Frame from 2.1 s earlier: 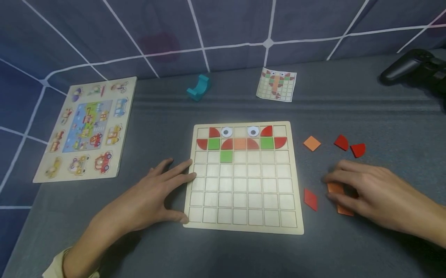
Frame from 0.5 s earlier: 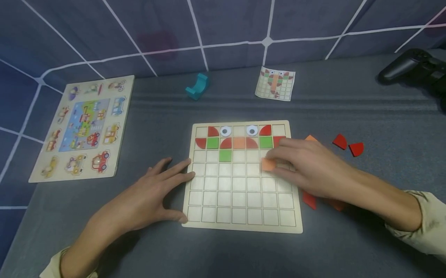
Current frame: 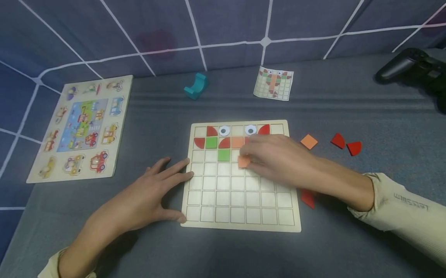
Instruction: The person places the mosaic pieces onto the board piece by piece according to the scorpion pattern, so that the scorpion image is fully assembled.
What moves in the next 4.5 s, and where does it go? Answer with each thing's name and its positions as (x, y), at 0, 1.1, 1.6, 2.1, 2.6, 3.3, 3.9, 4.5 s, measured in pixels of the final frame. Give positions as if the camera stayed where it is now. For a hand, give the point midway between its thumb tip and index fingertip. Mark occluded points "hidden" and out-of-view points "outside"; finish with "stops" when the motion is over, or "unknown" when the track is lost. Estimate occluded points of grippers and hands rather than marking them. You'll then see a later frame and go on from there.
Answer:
orange square tile: (244, 161) (237, 154) stops
green square tile: hidden hidden hidden hidden (356, 180) (349, 179) (338, 175) (283, 161)
right hand: (245, 165) (242, 159) (251, 162) (300, 171) (342, 183) (343, 182) (338, 180) (282, 167)

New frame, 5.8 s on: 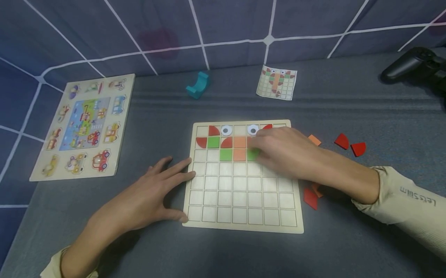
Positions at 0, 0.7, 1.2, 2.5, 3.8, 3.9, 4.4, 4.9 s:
red quarter-circle tile: (342, 141) (342, 141) hidden (342, 150) (318, 159) (316, 159) (304, 164) (285, 166)
right hand: (258, 156) (266, 157) (297, 156) (338, 152) (318, 165) (316, 165) (296, 170) (283, 172)

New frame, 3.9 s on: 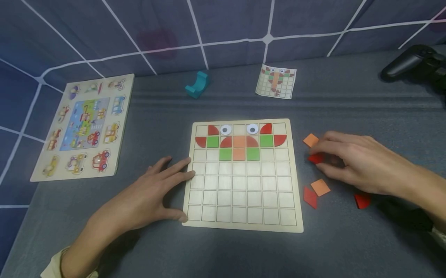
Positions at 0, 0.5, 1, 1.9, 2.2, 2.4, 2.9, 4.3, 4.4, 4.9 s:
red quarter-circle tile: (316, 158) (303, 163) (284, 165) (265, 166) (241, 166) (233, 167) (228, 169) stops
right hand: (315, 164) (296, 169) (283, 172) (262, 173) (240, 172) (232, 175) (232, 179) (223, 175) (224, 176) (234, 176)

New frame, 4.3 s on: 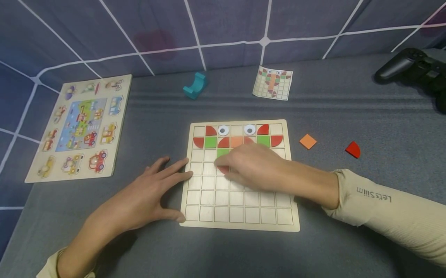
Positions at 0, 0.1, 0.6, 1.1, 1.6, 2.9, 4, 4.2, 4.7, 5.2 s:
orange square tile: (308, 141) (308, 141) (308, 141) (308, 141) (308, 141) (279, 152) (236, 168) stops
right hand: (221, 175) (221, 176) (231, 176) (283, 158) (305, 142) (281, 153) (236, 170) (235, 170) (236, 171) (250, 168)

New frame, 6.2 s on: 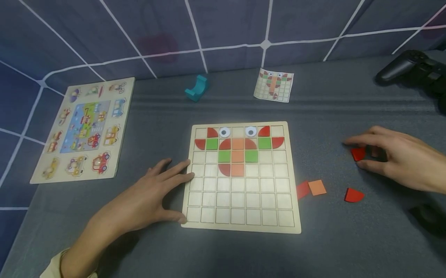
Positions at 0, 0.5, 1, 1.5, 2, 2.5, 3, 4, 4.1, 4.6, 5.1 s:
red quarter-circle tile: (358, 154) (357, 157) (351, 157) (309, 168) (266, 168) (251, 170) stops
right hand: (354, 153) (356, 157) (351, 162) (302, 168) (259, 168) (247, 172) (247, 174) (258, 173) (262, 173) (301, 184) (324, 195)

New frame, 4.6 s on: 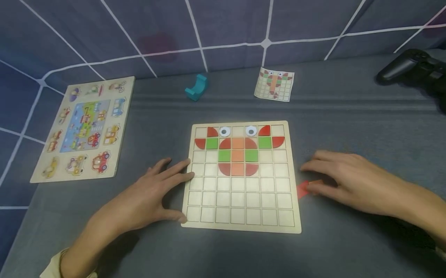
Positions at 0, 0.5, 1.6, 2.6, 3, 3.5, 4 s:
orange square tile: (314, 191) (319, 187) (255, 186) (238, 184) stops
right hand: (301, 184) (325, 195) (261, 191) (245, 187) (246, 186) (252, 189) (302, 193)

